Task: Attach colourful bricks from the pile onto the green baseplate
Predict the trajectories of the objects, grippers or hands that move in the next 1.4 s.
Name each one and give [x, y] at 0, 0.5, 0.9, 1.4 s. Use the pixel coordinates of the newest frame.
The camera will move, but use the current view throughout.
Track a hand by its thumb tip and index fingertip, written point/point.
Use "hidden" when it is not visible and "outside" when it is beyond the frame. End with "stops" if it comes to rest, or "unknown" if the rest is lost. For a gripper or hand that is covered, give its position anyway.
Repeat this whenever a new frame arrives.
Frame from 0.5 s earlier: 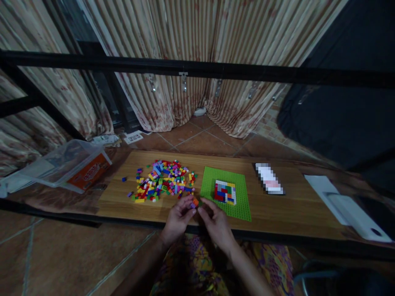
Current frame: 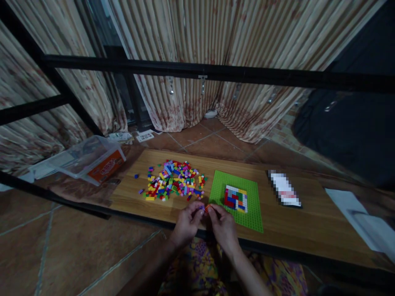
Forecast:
small orange brick: [207, 209] [198, 203] stops
small purple brick: [202, 211] [189, 200] stops
left hand: [202, 211]/[205, 208] [189, 206]/[192, 196] stops
right hand: [209, 207]/[204, 208] [204, 201]/[201, 195] [206, 186]/[202, 182] [200, 180]/[196, 178]

